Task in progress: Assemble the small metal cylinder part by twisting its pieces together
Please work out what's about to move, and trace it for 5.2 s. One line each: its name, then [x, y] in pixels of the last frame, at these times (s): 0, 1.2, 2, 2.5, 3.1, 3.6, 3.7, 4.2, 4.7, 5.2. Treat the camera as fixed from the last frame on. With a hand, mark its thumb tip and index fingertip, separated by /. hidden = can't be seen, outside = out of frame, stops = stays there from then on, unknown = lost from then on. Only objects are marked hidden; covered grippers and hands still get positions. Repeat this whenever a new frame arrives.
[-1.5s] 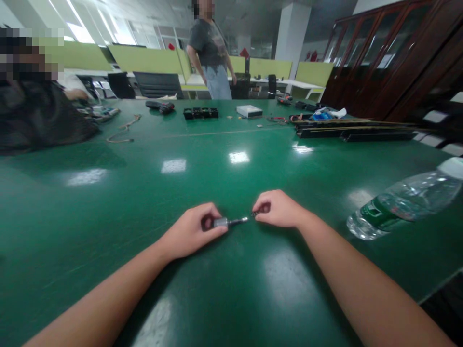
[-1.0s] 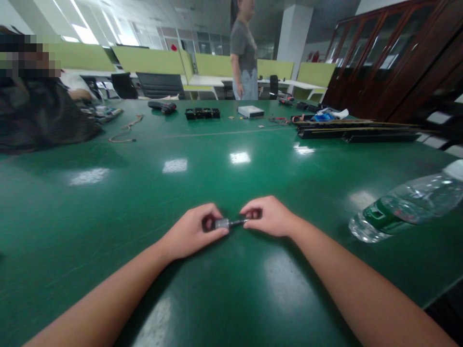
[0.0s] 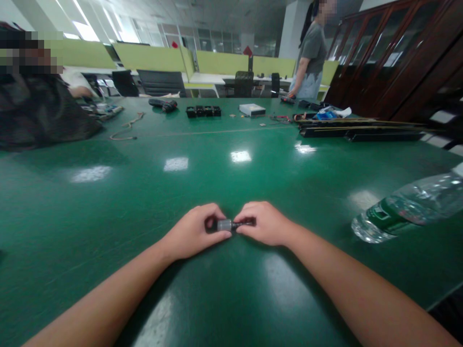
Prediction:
small dark metal nut: [236, 225] [237, 225] [240, 224] [241, 223] [245, 222] [247, 220] [248, 220] [256, 213] [246, 219] [237, 224]
right hand: [238, 230]/[234, 226] [241, 230]/[236, 228] [243, 229]/[238, 227] [244, 230]/[241, 225] [245, 228]/[245, 224] [248, 226]/[247, 222] [249, 225]/[248, 221] [258, 216]/[257, 213] [245, 225]/[243, 221] [240, 228]/[235, 226]

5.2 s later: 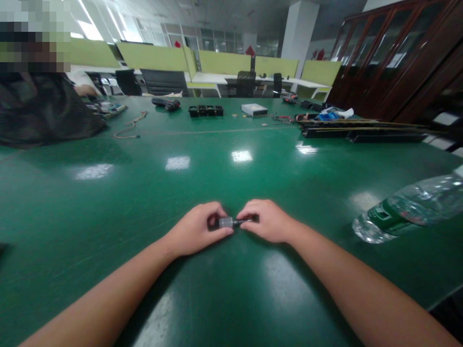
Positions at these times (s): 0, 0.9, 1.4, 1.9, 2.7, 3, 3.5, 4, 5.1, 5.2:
small dark metal nut: [239, 222] [237, 223] [239, 223] [240, 223] [242, 222] [242, 222] [244, 221] [247, 220] [257, 214] [256, 214]
right hand: [241, 226]/[237, 224] [239, 229]/[235, 225] [242, 228]/[237, 225] [243, 227]/[239, 225] [244, 228]/[239, 225] [244, 228]/[240, 225] [246, 226]/[243, 223] [249, 224]/[245, 222] [260, 217]/[255, 214] [259, 218]/[254, 216]

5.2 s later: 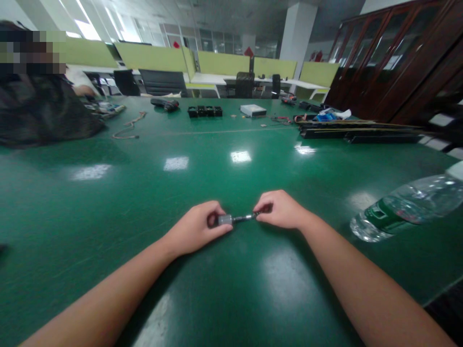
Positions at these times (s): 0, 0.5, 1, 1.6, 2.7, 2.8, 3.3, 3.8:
small dark metal nut: [255, 214] [238, 222] [237, 222] [237, 222] [242, 222] [242, 222] [245, 222] [246, 221]
right hand: [258, 218]/[254, 215] [240, 228]/[236, 221] [239, 227]/[235, 223] [238, 228]/[234, 224] [244, 228]/[239, 225] [245, 228]/[239, 225] [247, 226]/[243, 223] [249, 225]/[245, 224]

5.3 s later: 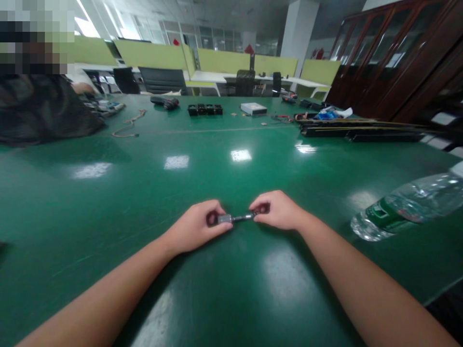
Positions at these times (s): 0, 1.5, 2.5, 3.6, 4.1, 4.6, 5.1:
gray metal cylinder with shaft: [226, 219] [228, 220] [227, 220] [223, 228] stops
small dark metal nut: [253, 214] [237, 221] [237, 221] [232, 228] [233, 227] stops
left hand: [232, 225]/[223, 222] [231, 227]/[224, 221] [231, 226]/[224, 221] [227, 235]/[218, 229] stops
right hand: [254, 219]/[249, 213] [238, 227]/[234, 224] [239, 226]/[235, 224] [234, 233]/[230, 230] [234, 232]/[231, 230] [238, 232]/[233, 231] [239, 233]/[236, 229]

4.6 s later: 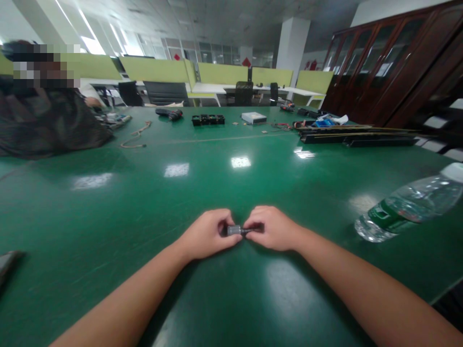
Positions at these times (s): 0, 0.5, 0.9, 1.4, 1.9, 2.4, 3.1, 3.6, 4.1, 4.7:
small dark metal nut: [245, 230] [246, 231] [249, 229] [261, 224] [256, 225] [246, 228] [245, 228] [245, 229] [247, 228] [252, 227]
right hand: [248, 236]/[244, 234] [250, 237]/[246, 233] [252, 235]/[249, 232] [262, 229]/[259, 225] [256, 232]/[254, 227] [250, 233]/[244, 229] [248, 233]/[244, 229] [247, 234]/[244, 229] [251, 234]/[246, 229] [255, 233]/[251, 228]

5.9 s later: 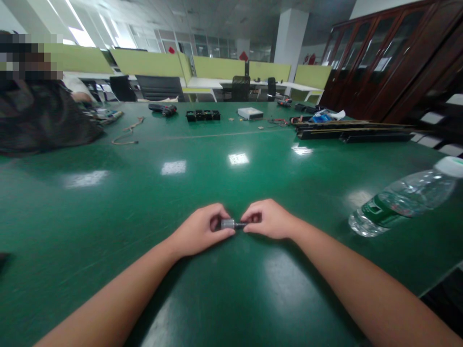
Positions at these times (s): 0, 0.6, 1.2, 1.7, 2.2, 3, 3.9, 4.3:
small dark metal nut: [243, 225] [239, 224] [238, 224] [239, 224] [241, 225] [247, 223] [256, 220] [240, 225]
right hand: [246, 230]/[242, 224] [241, 231]/[236, 222] [239, 228]/[237, 226] [241, 230]/[238, 225] [243, 230]/[240, 226] [249, 230]/[246, 225] [256, 226]/[254, 220] [243, 235]/[235, 225]

